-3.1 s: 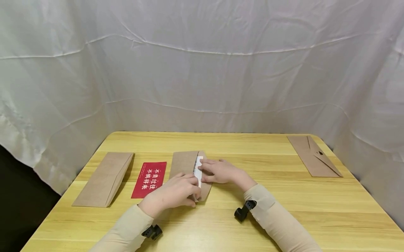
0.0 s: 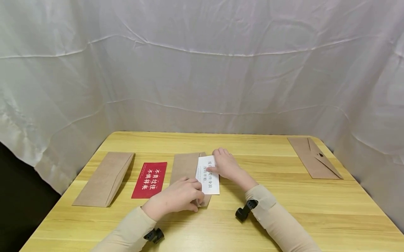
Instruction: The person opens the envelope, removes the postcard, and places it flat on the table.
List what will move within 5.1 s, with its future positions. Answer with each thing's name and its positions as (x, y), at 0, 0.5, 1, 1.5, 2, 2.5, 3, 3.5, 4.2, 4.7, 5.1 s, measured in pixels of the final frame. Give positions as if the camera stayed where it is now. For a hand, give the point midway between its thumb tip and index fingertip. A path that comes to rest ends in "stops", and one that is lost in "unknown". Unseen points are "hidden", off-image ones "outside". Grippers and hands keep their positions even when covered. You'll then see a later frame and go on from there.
white postcard with dark text: (208, 175) (210, 175) (217, 176) (227, 178) (233, 178) (232, 180) stops
left hand: (200, 209) (200, 209) (200, 208) (200, 209) (201, 208) (200, 207) (200, 208) (200, 208) (217, 190) (239, 182) (255, 177)
right hand: (211, 163) (214, 161) (222, 162) (231, 165) (236, 165) (235, 167) (235, 168) (234, 167) (259, 159) (293, 161) (312, 164)

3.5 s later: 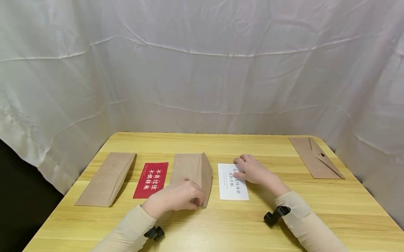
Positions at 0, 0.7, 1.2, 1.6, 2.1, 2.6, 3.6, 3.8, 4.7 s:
brown kraft envelope with heart clasp: (316, 157) (316, 157) (316, 157) (316, 157) (316, 157) (311, 158) (281, 161) (278, 164) (268, 175)
left hand: (201, 208) (218, 190) (240, 182) (256, 177) (279, 175) (284, 177) (283, 186) (281, 190) (268, 204)
right hand: (235, 167) (259, 158) (294, 161) (314, 164) (324, 173) (319, 176) (290, 182) (288, 184) (278, 192)

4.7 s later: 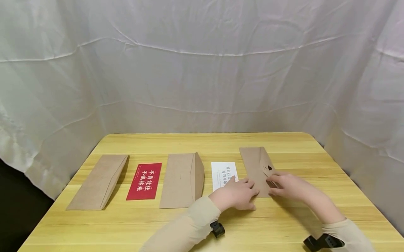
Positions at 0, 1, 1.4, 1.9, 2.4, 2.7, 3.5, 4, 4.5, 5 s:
brown kraft envelope with heart clasp: (259, 172) (260, 181) (260, 181) (259, 180) (259, 180) (260, 180) (262, 180) (262, 180) (263, 178) (262, 176)
left hand: (260, 200) (255, 213) (256, 204) (258, 197) (258, 198) unknown
right hand: (269, 187) (259, 179) (257, 176) (258, 175) (261, 173) (267, 169) (281, 176) (281, 184) stops

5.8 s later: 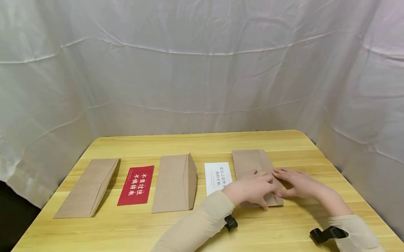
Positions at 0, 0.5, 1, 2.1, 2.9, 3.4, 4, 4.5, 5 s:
red postcard with four large white characters: hidden hidden hidden hidden (265, 170) (274, 179) stops
right hand: (275, 183) (274, 179) (268, 176) (265, 174) (265, 171) (273, 176) (268, 168) stops

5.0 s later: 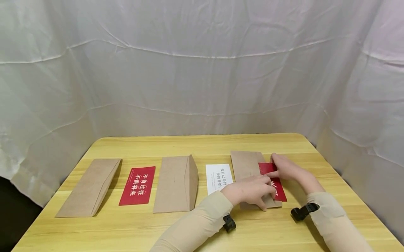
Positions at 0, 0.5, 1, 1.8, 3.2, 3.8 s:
red postcard with four large white characters: (273, 181) (273, 181) (275, 179) (288, 179) (298, 177) (298, 178)
right hand: (269, 169) (267, 170) (272, 167) (285, 166) (295, 165) (295, 165)

